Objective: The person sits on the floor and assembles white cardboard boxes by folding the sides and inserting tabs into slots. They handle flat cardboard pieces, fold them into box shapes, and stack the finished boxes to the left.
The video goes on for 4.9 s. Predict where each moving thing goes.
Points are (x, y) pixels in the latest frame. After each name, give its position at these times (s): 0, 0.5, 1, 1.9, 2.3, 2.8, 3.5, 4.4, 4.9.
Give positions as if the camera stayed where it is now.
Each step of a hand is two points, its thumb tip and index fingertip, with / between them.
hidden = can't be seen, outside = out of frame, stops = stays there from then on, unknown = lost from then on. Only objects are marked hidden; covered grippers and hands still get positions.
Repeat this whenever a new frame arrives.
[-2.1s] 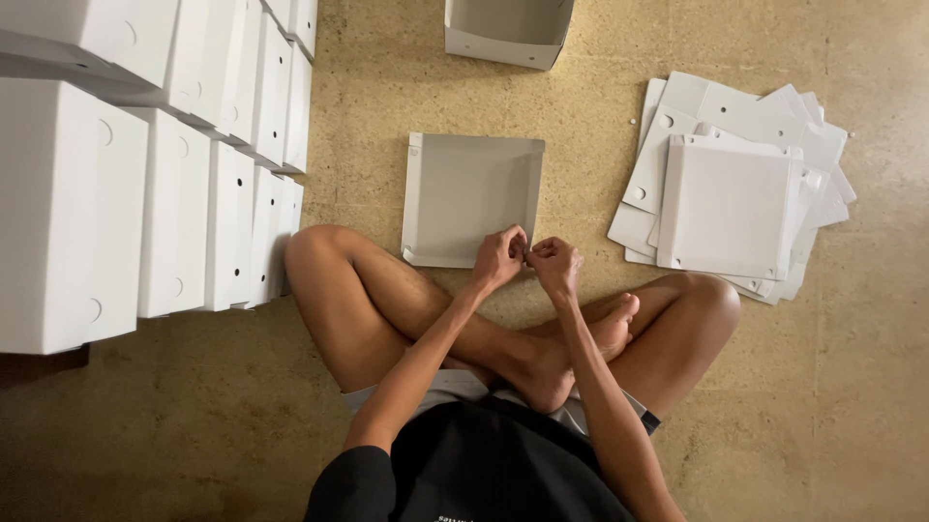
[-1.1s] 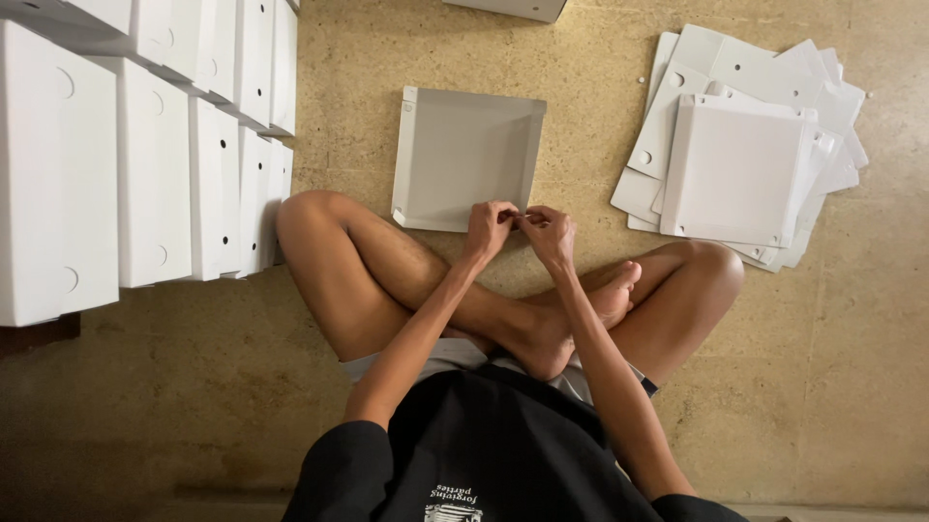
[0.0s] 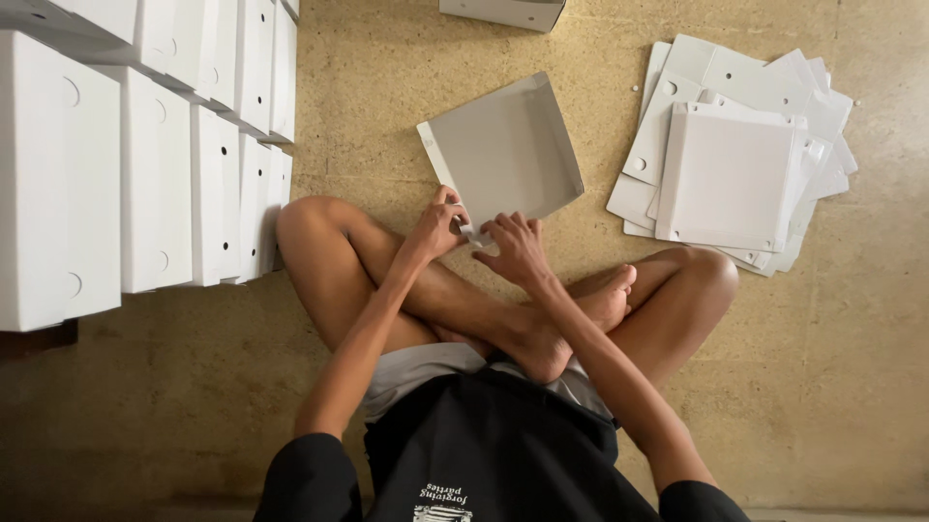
shallow white cardboard box lid: (502, 157) (520, 147) (527, 146) (558, 152) (556, 151) (553, 159) (558, 152) (562, 148) (551, 157)
left hand: (468, 238)/(465, 227) (467, 220)/(444, 189) (488, 219)/(459, 192) (503, 205)/(501, 195) (499, 208)/(491, 191) (492, 211)/(469, 186) (491, 207)/(470, 186) (496, 210)/(479, 189) (502, 212)/(495, 196)
right hand: (476, 257)/(485, 235) (485, 222)/(489, 221) (493, 219)/(499, 219) (512, 203)/(510, 159) (504, 203)/(505, 176) (501, 215)/(503, 216) (503, 211)/(504, 206) stops

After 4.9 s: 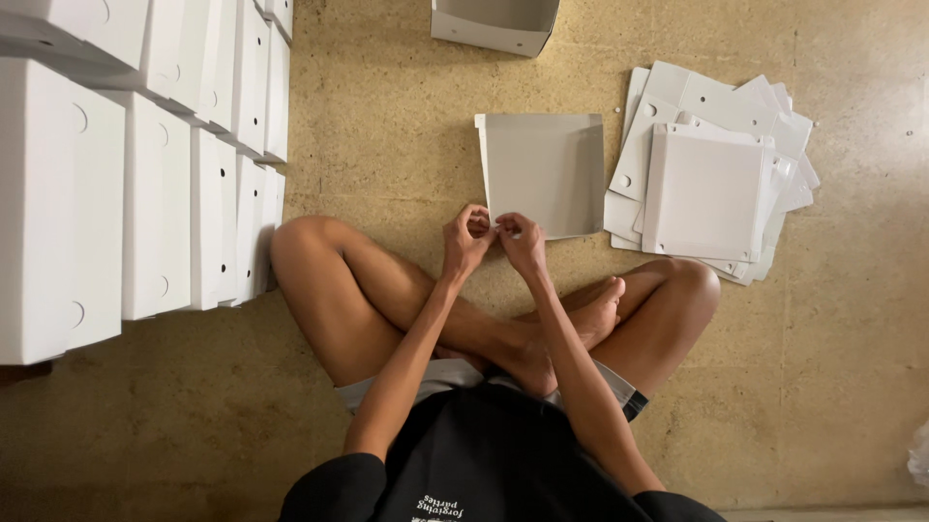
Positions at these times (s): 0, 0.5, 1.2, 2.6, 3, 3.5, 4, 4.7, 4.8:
shallow white cardboard box lid: (541, 175) (541, 174) (525, 158) (494, 173) (496, 170) (495, 166) (495, 160) (488, 161) (488, 162)
left hand: (496, 229)/(489, 214) (496, 232)/(491, 221) (503, 235)/(499, 233) (456, 246)/(458, 250) (469, 239)/(467, 239) (473, 244)/(483, 239) (485, 239)/(491, 239) (497, 244)/(502, 236) (498, 245)/(503, 237)
right hand: (500, 230)/(495, 221) (495, 229)/(497, 223) (505, 239)/(502, 233) (484, 248)/(478, 248) (482, 248)/(480, 250) (488, 247)/(487, 245) (493, 244)/(512, 233) (510, 245)/(533, 236) (512, 246)/(533, 236)

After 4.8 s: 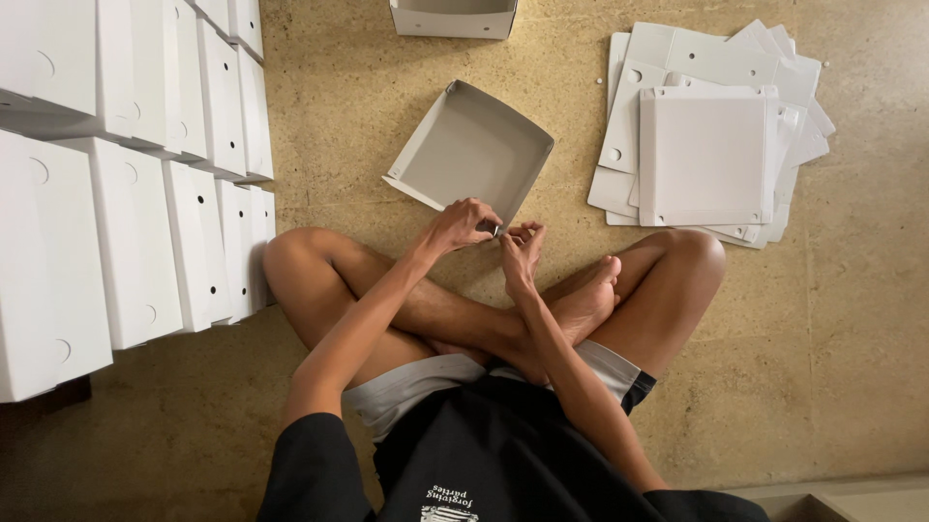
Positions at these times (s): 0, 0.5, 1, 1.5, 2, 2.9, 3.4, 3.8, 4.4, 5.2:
shallow white cardboard box lid: (470, 155) (468, 154) (461, 150) (457, 148) (458, 150) (453, 164) (452, 166) (449, 165) (444, 177) (463, 184)
left hand: (490, 237)/(494, 229) (493, 232)/(497, 226) (489, 229)/(497, 219) (492, 226)/(498, 214) (490, 229)/(498, 221) (499, 224)/(503, 216) (501, 214)/(503, 211) (498, 218)/(501, 213) (496, 229)/(502, 221) (416, 228)/(396, 202)
right hand: (504, 237)/(525, 224) (505, 227)/(525, 222) (503, 222)/(523, 216) (504, 219)/(521, 211) (496, 219)/(519, 214) (502, 225)/(518, 226) (506, 218)/(521, 219) (499, 218)/(516, 218) (501, 233)/(503, 220) (532, 218)/(535, 207)

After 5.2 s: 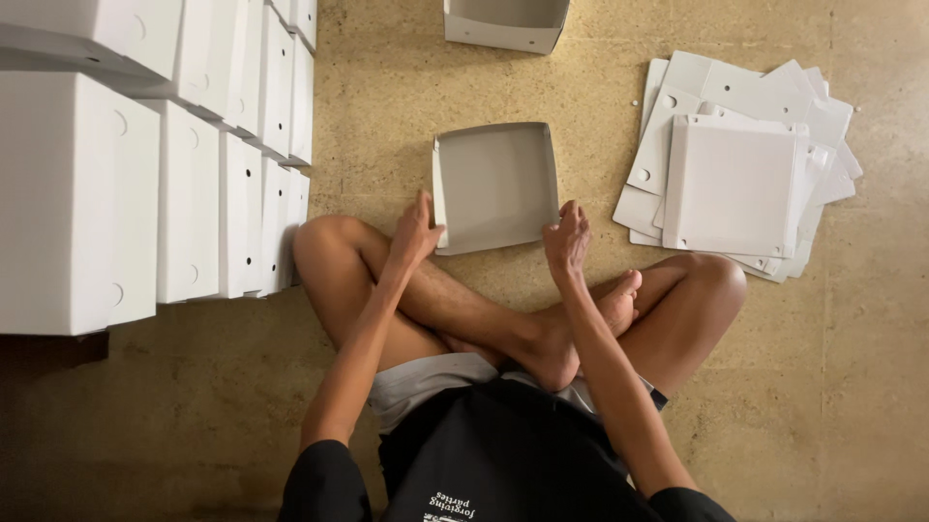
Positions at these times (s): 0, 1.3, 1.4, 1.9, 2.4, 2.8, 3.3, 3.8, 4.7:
shallow white cardboard box lid: (495, 188) (513, 179) (519, 177) (533, 172) (547, 172) (546, 163) (543, 159) stops
left hand: (445, 227)/(429, 199) (463, 231)/(462, 211) (467, 230)/(450, 201) (479, 227)/(463, 210) (479, 224)/(459, 201) (484, 218)/(463, 199) (486, 215)/(466, 198) stops
right hand: (557, 229)/(563, 218) (472, 242)/(479, 241) (473, 233)/(478, 235) (483, 222)/(482, 224) (498, 217)/(494, 220) (499, 211)/(495, 211) (499, 208)/(496, 205) (502, 215)/(499, 207) (492, 217)/(498, 205)

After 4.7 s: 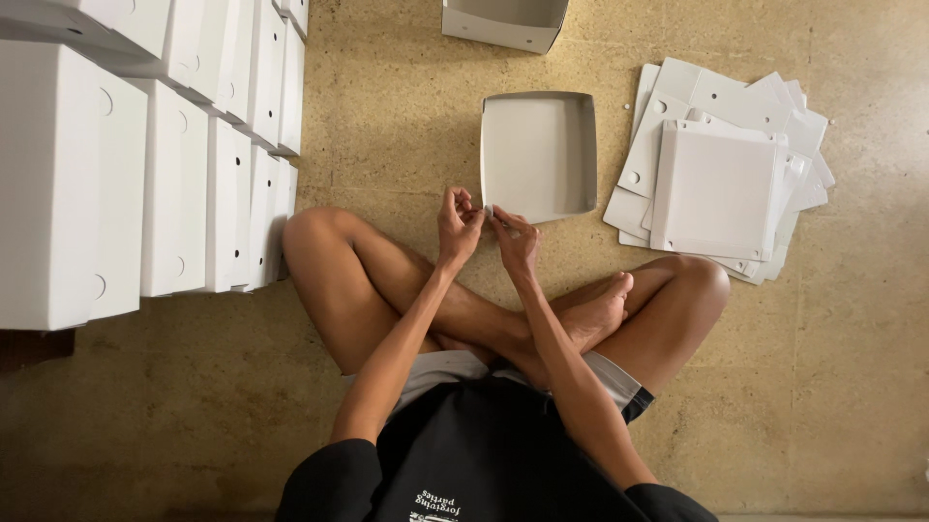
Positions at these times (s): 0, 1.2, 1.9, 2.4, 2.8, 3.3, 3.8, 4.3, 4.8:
left hand: (481, 213)/(467, 200) (481, 215)/(465, 203) (480, 217)/(468, 203) (482, 221)/(465, 207) (482, 221)/(467, 208) (494, 223)/(485, 209) (491, 226)/(481, 207) stops
right hand: (488, 217)/(494, 205) (486, 221)/(492, 208) (490, 221)/(489, 209) (496, 224)/(496, 211) stops

